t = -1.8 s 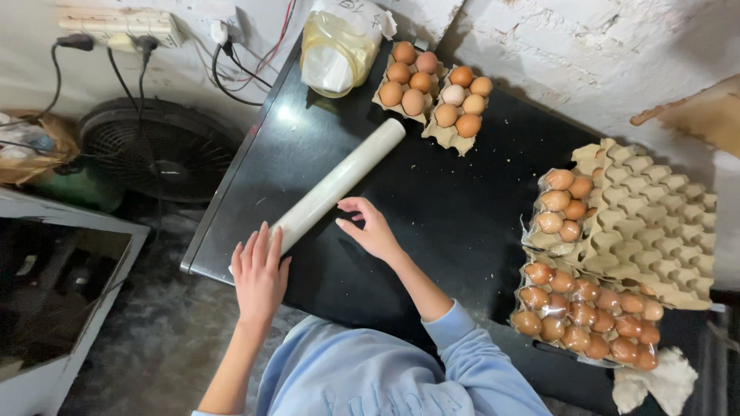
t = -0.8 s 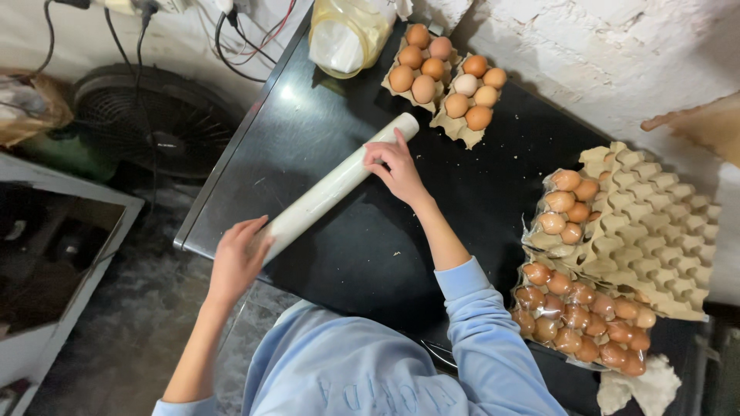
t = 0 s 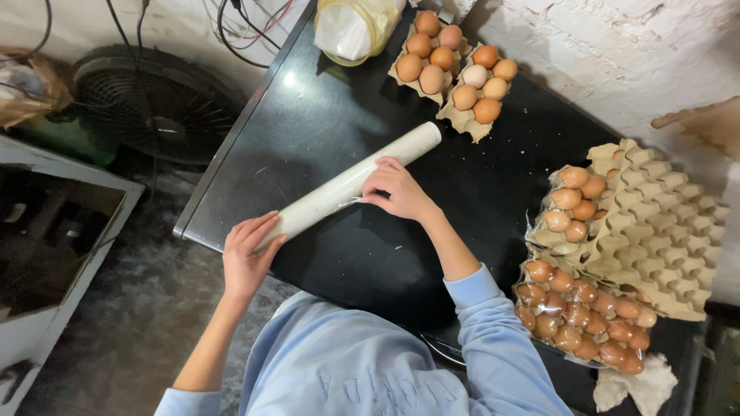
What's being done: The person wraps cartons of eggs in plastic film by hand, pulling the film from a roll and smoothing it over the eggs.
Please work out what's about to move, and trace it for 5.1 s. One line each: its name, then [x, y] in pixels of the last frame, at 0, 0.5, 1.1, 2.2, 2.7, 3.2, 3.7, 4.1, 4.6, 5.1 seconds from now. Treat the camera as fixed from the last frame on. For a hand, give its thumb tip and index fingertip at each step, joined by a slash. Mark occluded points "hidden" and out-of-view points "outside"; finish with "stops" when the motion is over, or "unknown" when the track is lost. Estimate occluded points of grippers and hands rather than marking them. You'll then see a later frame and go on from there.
roll of clear plastic film: [342, 190] [353, 193] [358, 197] [361, 196] [365, 197] [364, 199] [360, 196] [369, 187] [376, 184] [353, 190]
left hand: [287, 243]/[278, 224] [296, 237]/[290, 217] [306, 242]/[289, 220] [310, 242]/[285, 216] [312, 245]/[282, 215] [312, 250]/[285, 213] [293, 246]/[281, 225] [308, 237]/[314, 226] [300, 228]/[310, 225] [260, 209]/[275, 211]
right hand: [359, 207]/[365, 204] [348, 217]/[350, 216] [339, 216]/[340, 215] [334, 229]/[332, 230] [319, 234]/[322, 234] [312, 235]/[308, 231] [310, 252]/[308, 253] [320, 248]/[318, 222] [433, 158]/[433, 142] [415, 157]/[417, 154]

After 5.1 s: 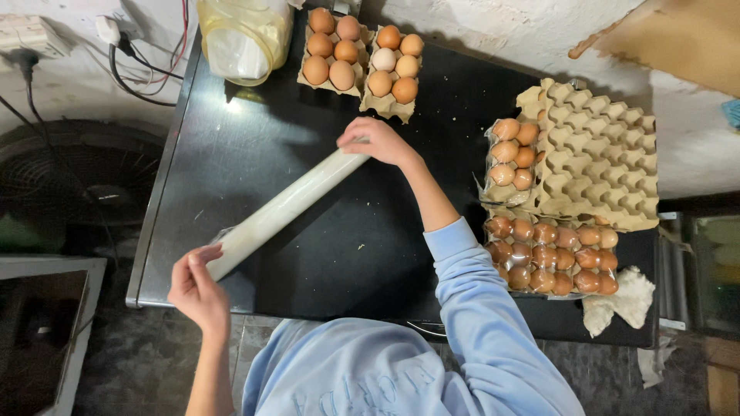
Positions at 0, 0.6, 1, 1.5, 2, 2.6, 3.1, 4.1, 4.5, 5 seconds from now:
roll of clear plastic film: [287, 208] [266, 222] [249, 230] [288, 225] [315, 227] [318, 218] [309, 218] [305, 220] stops
left hand: [192, 259]/[210, 255] [163, 259]/[186, 263] [126, 264]/[154, 260] [249, 312]/[263, 299] [353, 345]/[359, 313] [328, 227]/[334, 198] [303, 225]/[312, 200] [325, 214]/[319, 183] [315, 205]/[310, 178] [320, 210]/[313, 184]
right hand: [342, 157]/[343, 153] [336, 160]/[333, 157] [317, 179]/[317, 177] [353, 178]/[358, 169] [356, 186]/[351, 205] [370, 186]/[362, 197] [379, 193]/[372, 202] [377, 190]/[371, 198] [377, 192]/[363, 200] [345, 250]/[348, 250]

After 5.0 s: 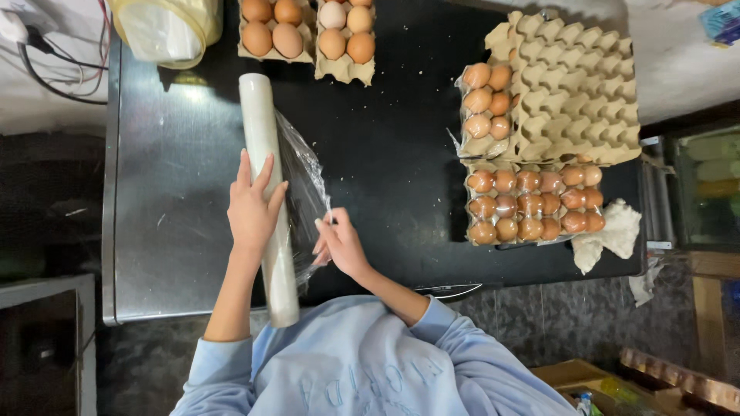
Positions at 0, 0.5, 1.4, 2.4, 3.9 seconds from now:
roll of clear plastic film: [269, 199] [268, 195] [256, 200] [248, 215] [247, 203]
left hand: [285, 190]/[272, 163] [283, 188]/[276, 160] [266, 201]/[261, 172] [249, 203]/[241, 176] [266, 209]/[231, 169]
right hand: [320, 228]/[324, 228] [306, 284]/[304, 277] [353, 222]/[353, 218] [279, 149]/[281, 161] [347, 146]/[336, 163]

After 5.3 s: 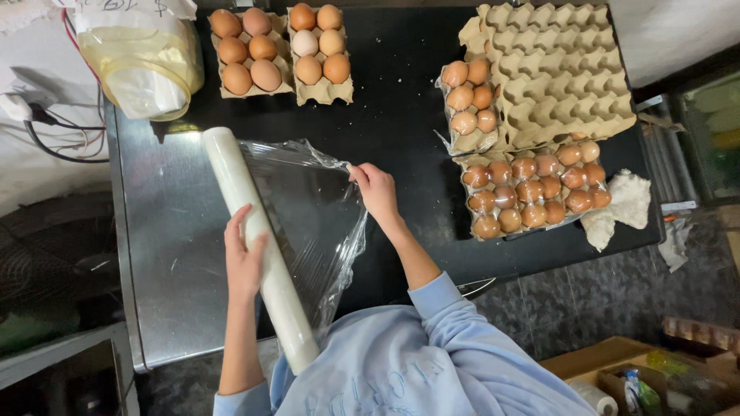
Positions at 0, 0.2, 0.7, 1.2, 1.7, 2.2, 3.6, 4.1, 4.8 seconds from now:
roll of clear plastic film: [260, 247] [266, 247] [267, 242] [252, 241] [233, 236] [229, 234] [191, 219] stops
left hand: [264, 238]/[247, 209] [283, 239]/[247, 204] [274, 245]/[263, 213] [258, 246]/[264, 221] [234, 247]/[238, 217] [254, 243]/[240, 220] [228, 212]/[230, 183] [388, 168]/[388, 161] [387, 170]/[382, 171]
right hand: [351, 175]/[351, 185] [359, 176]/[360, 185] [376, 172]/[376, 181] [380, 175]/[382, 183] [394, 173]/[396, 181] [401, 173]/[404, 181] [415, 161]/[401, 185] [417, 195]/[408, 189] [425, 225]/[432, 231]

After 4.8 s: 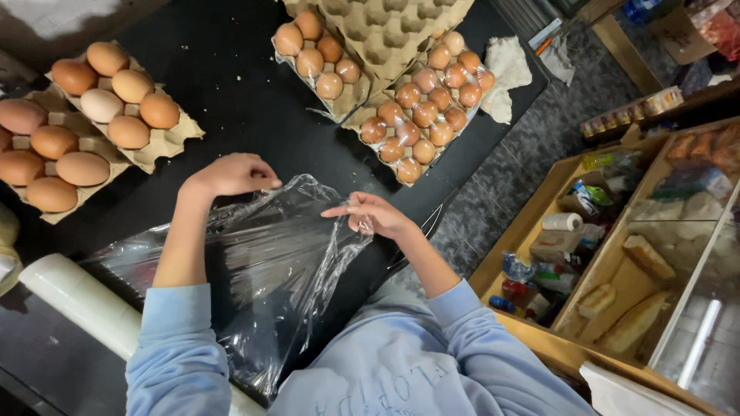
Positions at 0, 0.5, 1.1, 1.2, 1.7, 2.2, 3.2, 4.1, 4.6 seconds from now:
left hand: [279, 189]/[275, 190] [292, 210]/[289, 208] [288, 162]/[286, 143] [282, 155]/[284, 138] [275, 157]/[274, 167] [269, 146]/[264, 153] [271, 150]/[269, 167] [286, 145]/[262, 143] [287, 146]/[258, 138]
right hand: [348, 214]/[358, 216] [347, 218]/[355, 218] [346, 254]/[338, 238] [348, 248]/[342, 234] [338, 253]/[334, 242] [338, 248]/[338, 222] [349, 234]/[343, 225] [334, 238]/[336, 233] [342, 238]/[345, 235]

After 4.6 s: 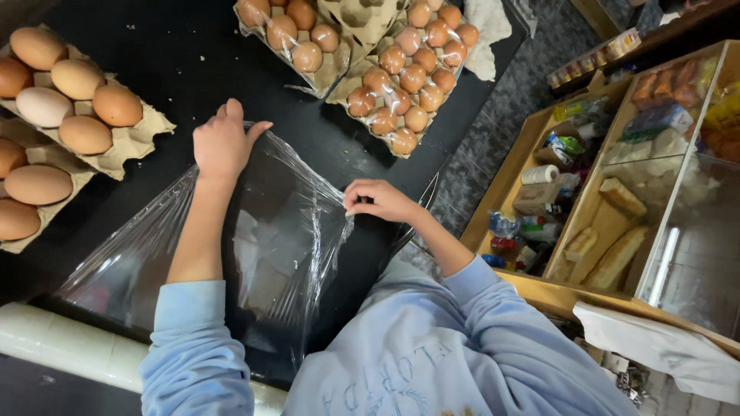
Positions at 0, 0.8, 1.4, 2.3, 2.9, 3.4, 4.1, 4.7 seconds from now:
right hand: [347, 220]/[350, 217] [356, 193]/[357, 193] [318, 230]/[322, 226] [360, 212]/[360, 209] [352, 225]/[347, 212] [351, 220]/[355, 215] [368, 225]/[369, 220] [366, 214]/[362, 200]

